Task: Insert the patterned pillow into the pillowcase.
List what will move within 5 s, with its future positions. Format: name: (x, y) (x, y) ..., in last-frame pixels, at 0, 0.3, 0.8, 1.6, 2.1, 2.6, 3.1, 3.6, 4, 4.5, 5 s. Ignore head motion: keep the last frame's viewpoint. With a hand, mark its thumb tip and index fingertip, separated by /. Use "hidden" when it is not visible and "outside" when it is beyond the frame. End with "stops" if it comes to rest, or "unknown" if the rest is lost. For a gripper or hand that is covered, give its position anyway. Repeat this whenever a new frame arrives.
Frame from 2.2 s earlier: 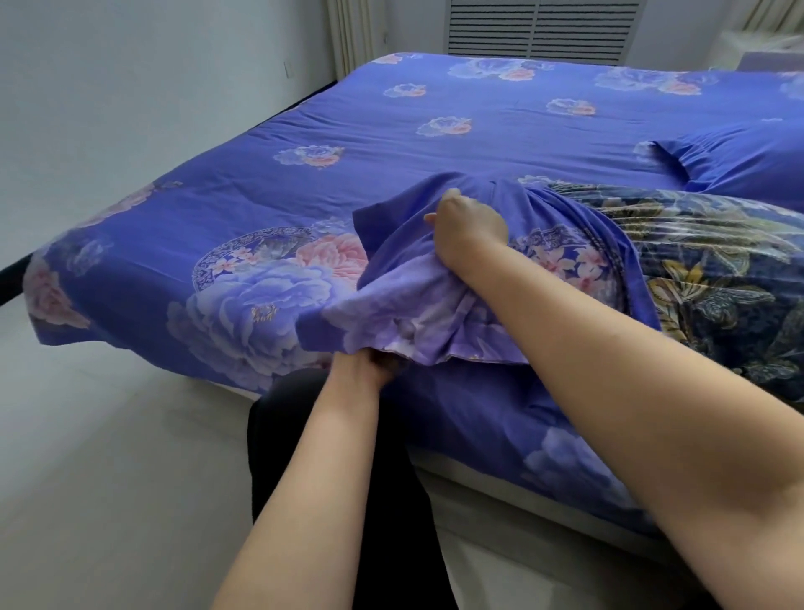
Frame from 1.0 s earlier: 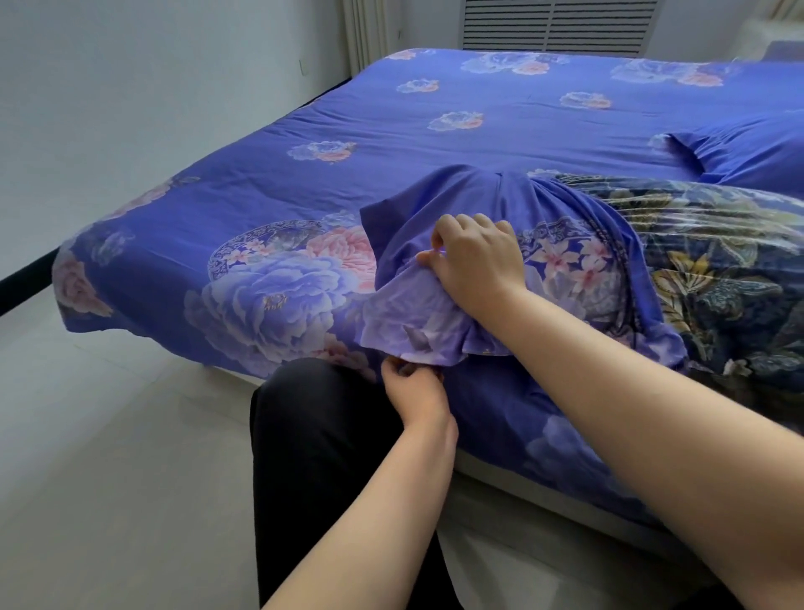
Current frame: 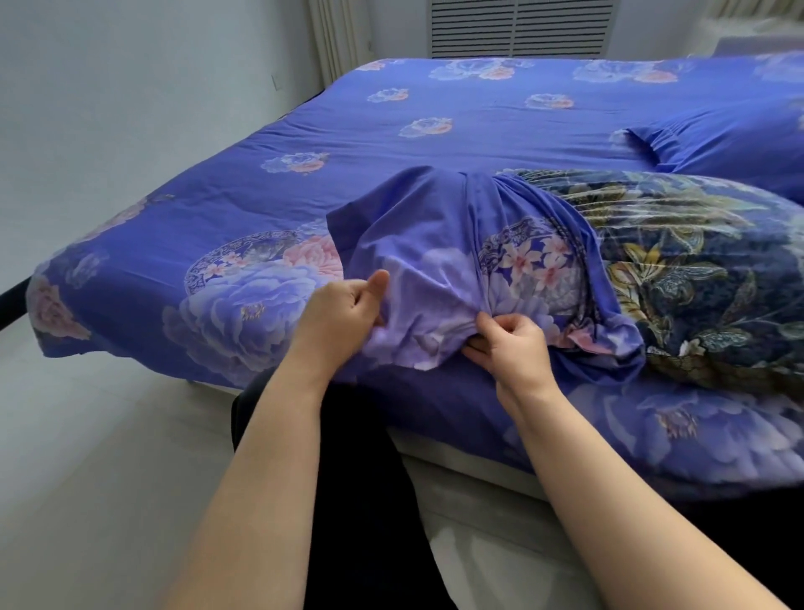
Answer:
dark floral patterned pillow: (691, 270) (688, 270) (728, 270) (762, 272) (778, 271) (769, 272) (772, 274) (770, 243) outside (792, 282) (694, 147)
purple floral pillowcase: (471, 270) (467, 271) (478, 259) (504, 271) (484, 274) (488, 290) (495, 314) (481, 336) (534, 319) (504, 317) (492, 297)
left hand: (385, 274)/(375, 321) (399, 298)/(374, 305) (382, 277)/(375, 283) (370, 251)/(357, 254) (355, 279)/(351, 283) (437, 231)/(410, 219) (481, 211)/(449, 219) (492, 230)/(466, 240) (477, 205)/(420, 214) (451, 223)/(416, 234) (397, 236)/(399, 260)
right hand: (479, 313)/(485, 324) (465, 317)/(475, 323) (607, 302)/(638, 311) (670, 343)/(687, 336) (640, 223)/(638, 224) (647, 260)/(640, 257) (624, 284)/(631, 285) (509, 159)/(512, 161) (736, 127)/(746, 138) (625, 301)/(711, 322) (590, 200)/(596, 205)

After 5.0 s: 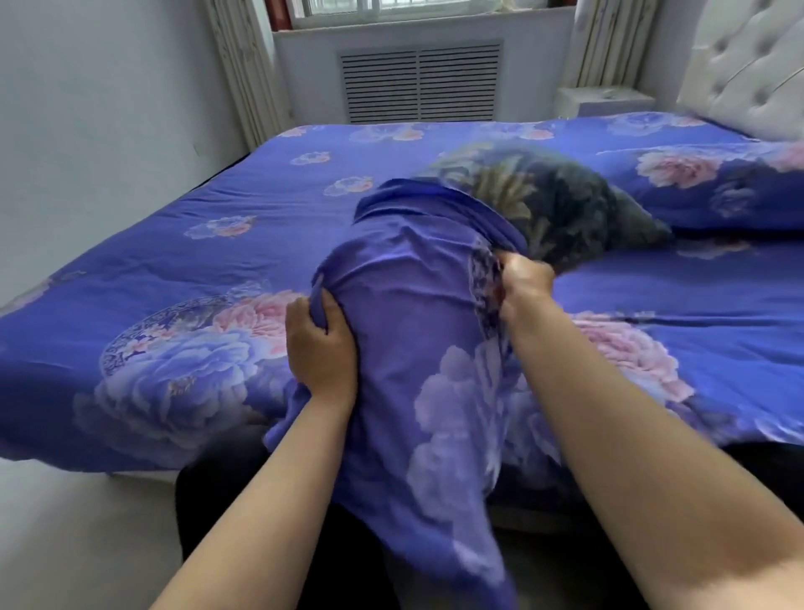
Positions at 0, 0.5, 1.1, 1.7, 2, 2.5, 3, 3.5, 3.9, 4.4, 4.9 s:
dark floral patterned pillow: (546, 204) (272, 255) (272, 268) (278, 287) (284, 287) (290, 290) (302, 286) (303, 287) (313, 286) (316, 287) (323, 286)
purple floral pillowcase: (415, 340) (442, 235) (442, 251) (471, 283) (469, 285) (472, 293) (480, 290) (471, 294) (481, 294) stops
left hand: (320, 296)/(325, 317) (470, 334)/(458, 312) (404, 277)/(354, 290) (439, 299)/(420, 264) (493, 304)/(475, 272) (489, 347)/(498, 309) (500, 322)/(496, 307) (507, 323)/(505, 320) (512, 317)/(494, 343) (539, 314)/(514, 308) (498, 293)/(505, 310)
right hand: (484, 248)/(491, 250) (468, 283)/(479, 269) (478, 300)/(498, 280) (537, 315)/(549, 325) (529, 335)/(536, 340) (531, 336)/(548, 342) (514, 346)/(521, 357) (573, 318)/(570, 320) (546, 337)/(544, 341) (533, 352)/(525, 351) (558, 338)/(556, 342)

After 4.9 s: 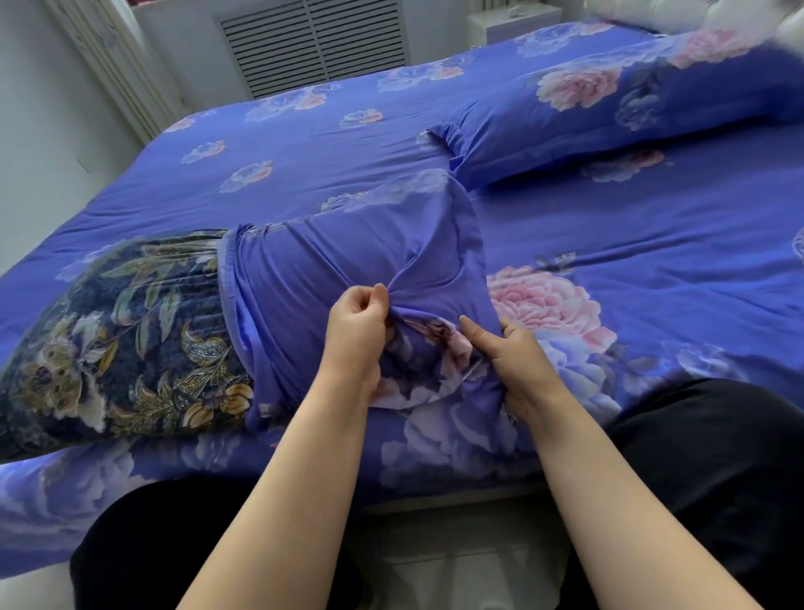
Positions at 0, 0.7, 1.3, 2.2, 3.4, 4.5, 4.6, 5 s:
dark floral patterned pillow: (138, 340) (132, 343) (119, 351) (115, 341) (112, 348) (92, 362) (80, 364) (43, 357)
purple floral pillowcase: (358, 287) (354, 287) (350, 283) (358, 303) (349, 303) (347, 306) (338, 305) (337, 312)
left hand: (380, 285)/(389, 304) (400, 286)/(382, 311) (379, 280)/(379, 303) (380, 289)/(378, 316) (383, 296)/(367, 314) (248, 333)/(252, 353) (224, 322)/(229, 337) (168, 308)/(174, 328)
right hand: (456, 321)/(456, 325) (462, 350)/(452, 347) (448, 339)/(442, 337) (483, 328)/(467, 341) (431, 309)/(451, 322) (422, 298)/(433, 321) (416, 269)/(439, 302) (478, 261)/(509, 303)

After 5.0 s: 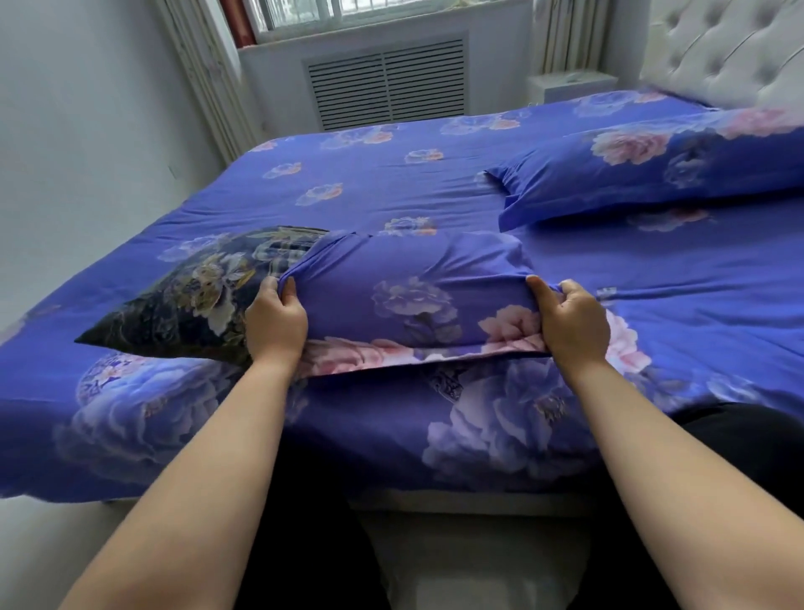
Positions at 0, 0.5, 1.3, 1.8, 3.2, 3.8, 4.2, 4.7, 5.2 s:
dark floral patterned pillow: (207, 296) (198, 304) (195, 315) (205, 330) (399, 189) (441, 198) (445, 199) (451, 201) (456, 200)
purple floral pillowcase: (415, 299) (402, 316) (413, 326) (425, 331) (397, 308) (367, 310) (368, 309) (373, 305) (370, 291)
left hand: (286, 278)/(285, 295) (248, 288)/(256, 304) (297, 245)/(296, 257) (303, 287)/(284, 290) (332, 298)/(326, 322) (414, 342)/(412, 320) (453, 394)/(441, 366) (444, 391)/(439, 383) (412, 309)/(389, 344)
right hand: (536, 272)/(558, 310) (547, 300)/(556, 324) (562, 332)/(557, 358) (513, 260)/(552, 268) (474, 314)/(481, 332) (458, 310)/(469, 312) (458, 320)/(467, 322) (471, 310)/(481, 319) (453, 296)/(457, 322)

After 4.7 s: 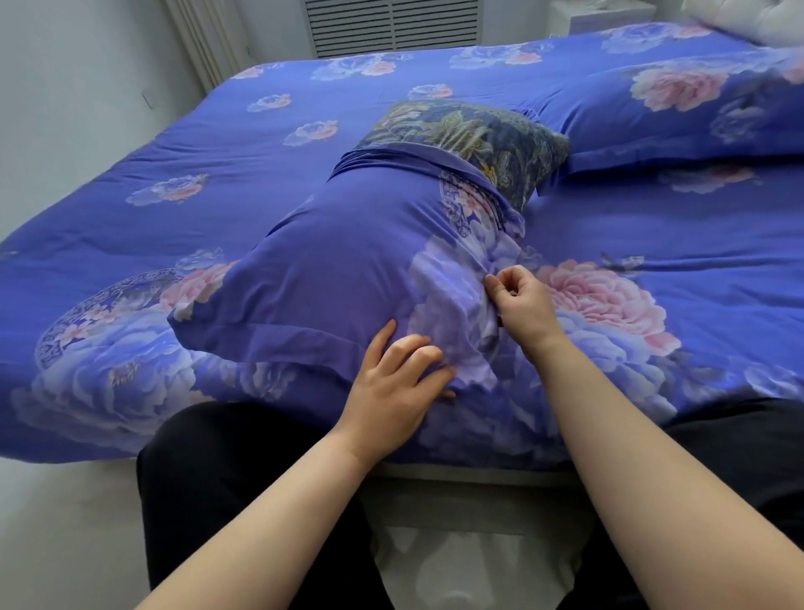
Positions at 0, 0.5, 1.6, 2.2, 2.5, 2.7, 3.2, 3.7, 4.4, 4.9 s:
dark floral patterned pillow: (471, 145) (480, 143) (647, 176) (682, 295) (683, 298) (676, 297) (635, 257) (683, 243) (712, 261) (726, 259)
purple floral pillowcase: (371, 270) (368, 255) (392, 258) (418, 287) (423, 286) (413, 279) (394, 266) (434, 270) (443, 282) (446, 288)
left hand: (451, 375)/(445, 365) (420, 282)/(390, 323) (322, 310)/(298, 316) (294, 271)/(269, 303) (314, 293)/(308, 302) (274, 255)/(289, 264) (230, 260)/(240, 256) (266, 273)/(275, 278) (293, 240)/(289, 235) (457, 250)/(434, 215)
right hand: (484, 279)/(496, 291) (465, 263)/(468, 294) (499, 191)/(521, 236) (529, 282)/(544, 334) (541, 334)/(524, 357) (526, 314)/(513, 325) (542, 302)/(532, 317) (588, 263)/(613, 259) (609, 231)/(616, 251) (613, 212)/(634, 192)

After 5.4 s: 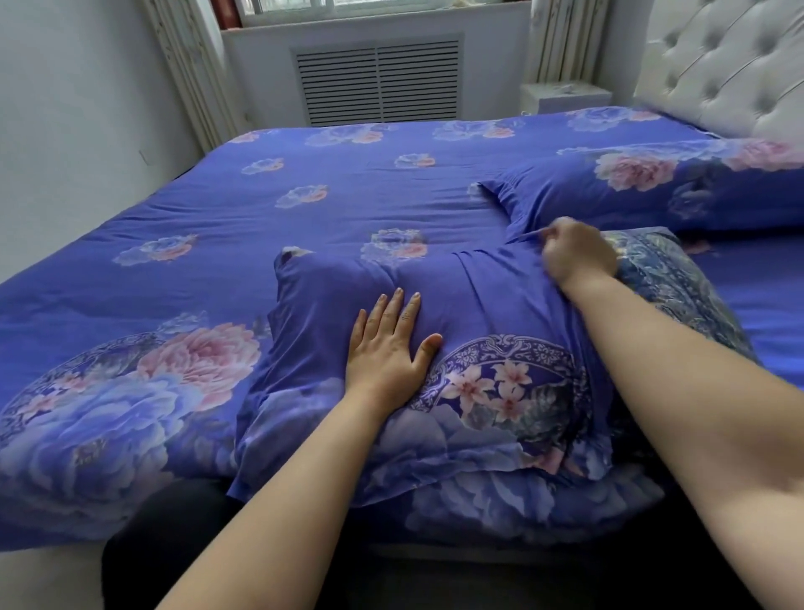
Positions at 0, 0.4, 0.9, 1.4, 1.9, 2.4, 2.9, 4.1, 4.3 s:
dark floral patterned pillow: (666, 289) (664, 278) (687, 199) (612, 315) (612, 315) (612, 315) (604, 320) (629, 315) (635, 318)
purple floral pillowcase: (433, 365) (437, 367) (407, 257) (401, 303) (404, 308) (425, 303) (419, 311) (433, 359) (437, 358)
left hand: (435, 334)/(414, 291) (433, 322)/(393, 254) (390, 200)/(379, 174) (427, 329)/(417, 311) (327, 286)/(281, 291) (311, 269)/(296, 289) (340, 262)/(316, 262) (325, 333)/(320, 344) (266, 317)/(246, 298)
right hand: (547, 233)/(552, 240) (513, 262)/(555, 266) (537, 153)/(559, 186) (484, 324)/(492, 327) (456, 325)/(499, 301) (354, 321)/(363, 271) (351, 356)/(364, 319) (362, 322)/(383, 320) (361, 312)/(380, 322)

